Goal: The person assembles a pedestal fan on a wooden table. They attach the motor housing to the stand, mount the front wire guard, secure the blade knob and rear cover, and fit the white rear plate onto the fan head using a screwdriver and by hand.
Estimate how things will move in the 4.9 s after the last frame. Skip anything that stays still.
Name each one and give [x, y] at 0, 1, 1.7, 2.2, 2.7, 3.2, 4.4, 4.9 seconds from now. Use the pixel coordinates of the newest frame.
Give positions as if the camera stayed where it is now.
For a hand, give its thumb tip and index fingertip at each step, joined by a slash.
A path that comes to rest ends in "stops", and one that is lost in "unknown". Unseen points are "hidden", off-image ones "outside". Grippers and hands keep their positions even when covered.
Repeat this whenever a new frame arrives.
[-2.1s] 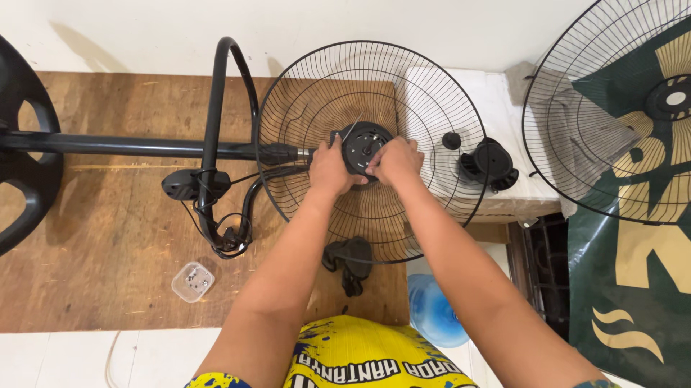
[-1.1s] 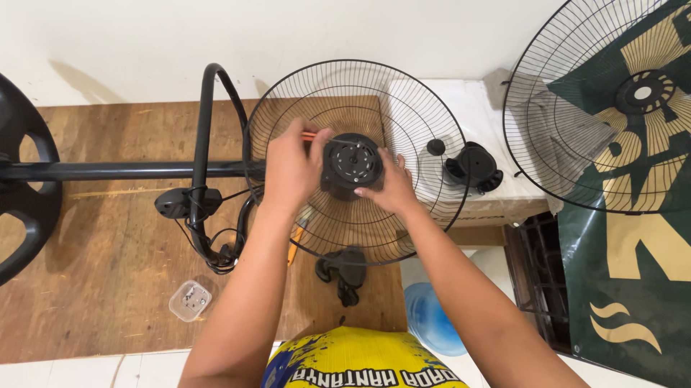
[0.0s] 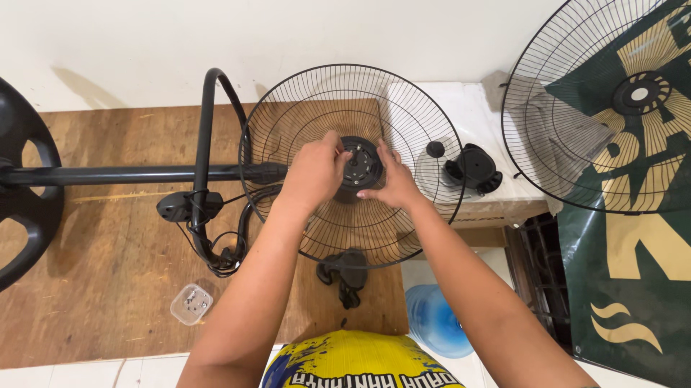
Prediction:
orange-handled screwdriver: [343, 152] [357, 158] hidden hidden hidden hidden hidden [272, 162]
left hand: [348, 153]/[337, 151] [359, 160]/[350, 155] [373, 165]/[381, 160] [369, 154]/[371, 153] [357, 154]/[359, 149] [363, 150]/[358, 150] [366, 147]/[361, 149] [289, 169]/[288, 175]
right hand: [360, 199]/[383, 139] [359, 200]/[382, 145] [356, 199]/[378, 153] [358, 199]/[382, 146] stops

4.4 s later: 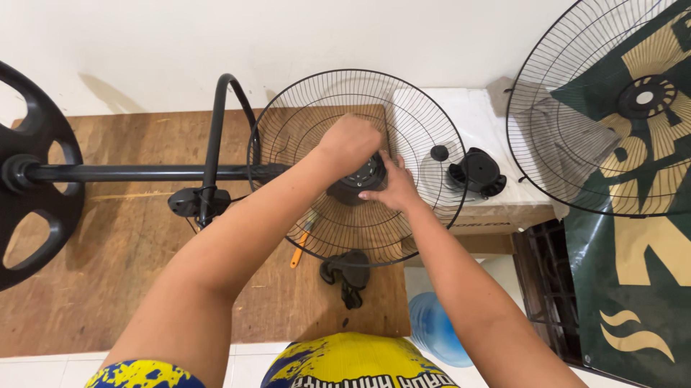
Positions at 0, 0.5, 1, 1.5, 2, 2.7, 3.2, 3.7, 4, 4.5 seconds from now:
orange-handled screwdriver: hidden [278, 161] [315, 167] [317, 167] [299, 193] [193, 314] [162, 301] [170, 299] [161, 302] [192, 325]
left hand: [368, 147]/[363, 149] [294, 167]/[293, 174] [330, 174]/[320, 183] [337, 180]/[321, 185] [301, 207]/[315, 221] [194, 326]/[198, 326] [192, 320]/[169, 323] [196, 319]/[173, 318] [188, 321]/[163, 319] [206, 336]/[188, 335]
right hand: [359, 198]/[384, 147] [363, 199]/[385, 149] [361, 199]/[381, 147] [359, 195]/[378, 143] [323, 209]/[327, 206] [215, 315]/[212, 307] [204, 298]/[204, 294] [202, 308]/[204, 303] [194, 307]/[197, 304] [217, 318]/[215, 316]

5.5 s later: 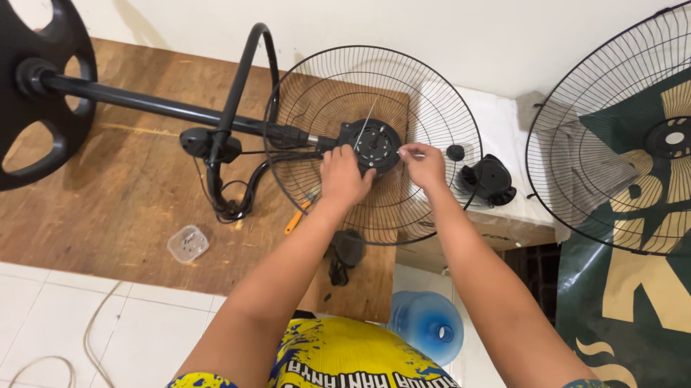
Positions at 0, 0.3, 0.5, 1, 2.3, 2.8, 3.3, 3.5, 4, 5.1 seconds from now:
orange-handled screwdriver: [356, 143] [361, 125] [364, 124] [365, 125] [400, 90] hidden hidden hidden hidden hidden
left hand: [372, 173]/[351, 155] [380, 164]/[355, 130] [375, 166]/[355, 130] [376, 167]/[355, 132] [409, 96]/[399, 92] [412, 114]/[407, 101] [410, 116]/[409, 105] [414, 119]/[413, 110] [413, 112]/[416, 106] [416, 114]/[417, 116]
right hand: [399, 151]/[400, 148] [398, 141]/[400, 140] [398, 142]/[400, 142] [397, 147]/[401, 146] [389, 161]/[412, 138] stops

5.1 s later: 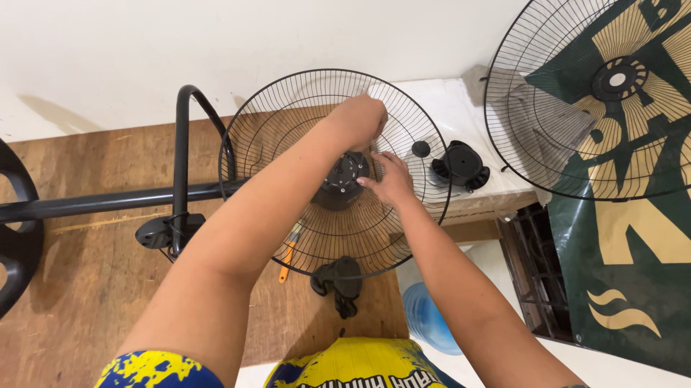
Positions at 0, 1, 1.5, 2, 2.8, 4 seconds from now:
orange-handled screwdriver: hidden hidden hidden hidden [325, 239] [175, 337]
left hand: [369, 133]/[372, 135] [361, 138]/[355, 134] [386, 146]/[374, 117] [360, 139]/[359, 141] [320, 263]/[313, 252] [193, 356]/[181, 340]
right hand: [360, 182]/[376, 154] [359, 182]/[374, 154] [358, 181]/[375, 152] [358, 183]/[368, 156] [340, 196]/[332, 182] [193, 332]/[195, 329]

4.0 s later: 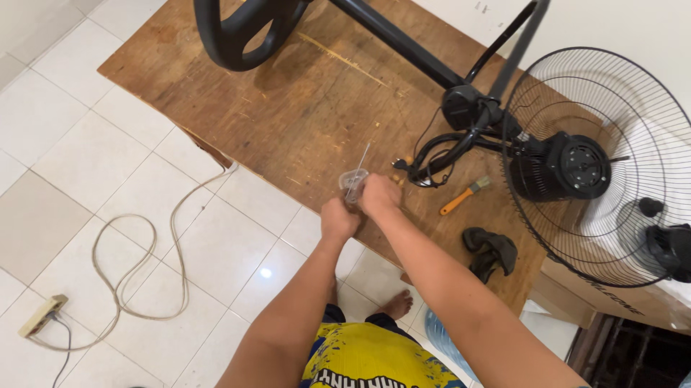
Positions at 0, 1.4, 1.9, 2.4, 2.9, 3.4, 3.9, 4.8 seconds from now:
orange-handled screwdriver: [351, 185] [480, 229] [585, 204] [594, 150] [585, 129] [583, 128] [589, 129] [675, 117]
small silver screw: hidden [504, 221] [595, 235] [635, 184] [598, 144] [594, 144] [596, 142] [602, 145]
left hand: [354, 210]/[351, 191] [489, 244]/[482, 245] [597, 229]/[583, 223] [611, 159]/[590, 156] [595, 134]/[579, 141] [592, 133]/[576, 140] [599, 133]/[581, 140] [688, 112]/[681, 104]
right hand: [363, 194]/[362, 192] [506, 226]/[505, 219] [595, 237]/[593, 233] [636, 187]/[631, 184] [596, 147]/[602, 143] [593, 147]/[603, 143] [594, 144]/[600, 144] [594, 160]/[608, 142]

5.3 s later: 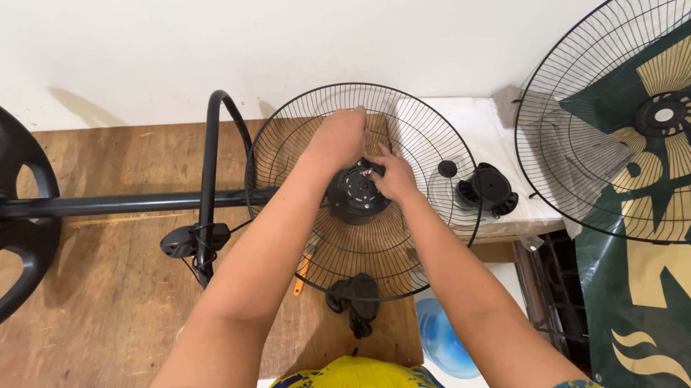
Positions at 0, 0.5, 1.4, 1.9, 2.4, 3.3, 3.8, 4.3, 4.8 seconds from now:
left hand: [366, 135]/[357, 126] [362, 129]/[354, 121] [369, 132]/[368, 129] [373, 125]/[367, 126] [371, 122]/[365, 126] [375, 128]/[376, 128] [364, 137]/[359, 133] [375, 132]/[366, 99] [369, 116]/[368, 120]

